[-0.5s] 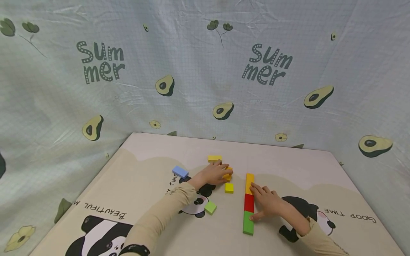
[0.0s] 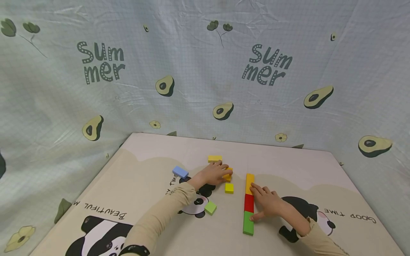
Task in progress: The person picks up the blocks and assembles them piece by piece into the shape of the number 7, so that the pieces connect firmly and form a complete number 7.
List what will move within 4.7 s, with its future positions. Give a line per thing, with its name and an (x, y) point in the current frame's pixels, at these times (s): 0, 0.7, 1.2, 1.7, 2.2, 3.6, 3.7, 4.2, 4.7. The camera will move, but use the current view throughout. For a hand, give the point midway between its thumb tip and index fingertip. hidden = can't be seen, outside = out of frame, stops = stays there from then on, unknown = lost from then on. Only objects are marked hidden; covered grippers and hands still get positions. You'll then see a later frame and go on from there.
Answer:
orange rectangular block: (229, 174) (230, 174) (233, 173) (236, 172) (247, 171) (251, 168) stops
left hand: (227, 178) (229, 177) (231, 175) (235, 174) (245, 175) (249, 170) stops

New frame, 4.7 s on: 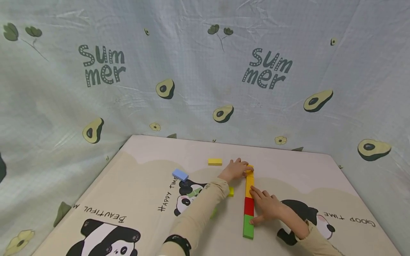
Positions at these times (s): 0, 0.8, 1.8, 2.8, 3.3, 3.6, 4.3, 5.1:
left hand: (247, 173) (248, 173) (246, 175) (246, 175) (245, 176) (244, 176) (235, 177) (227, 192)
right hand: (247, 207) (247, 207) (249, 191) (248, 187) stops

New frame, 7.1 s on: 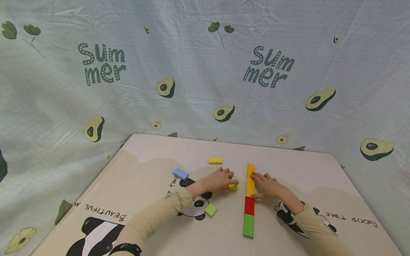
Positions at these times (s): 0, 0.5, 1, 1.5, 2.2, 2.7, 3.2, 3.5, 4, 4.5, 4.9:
small yellow square block: (233, 186) (236, 176) (243, 165) (242, 163) (242, 165) (241, 163) (246, 161) (248, 160) stops
left hand: (231, 187) (235, 177) (241, 166) (241, 162) (238, 167) (238, 169) (243, 166) (246, 165) stops

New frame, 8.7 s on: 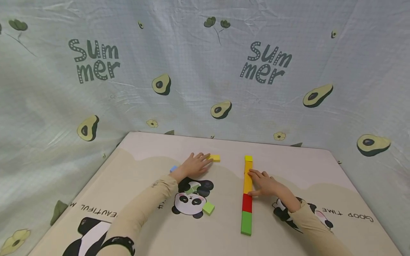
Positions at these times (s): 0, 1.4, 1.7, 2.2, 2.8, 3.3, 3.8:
pale yellow rectangular block: (213, 158) (215, 158) (217, 158) (224, 158) (231, 158) (235, 158) hidden

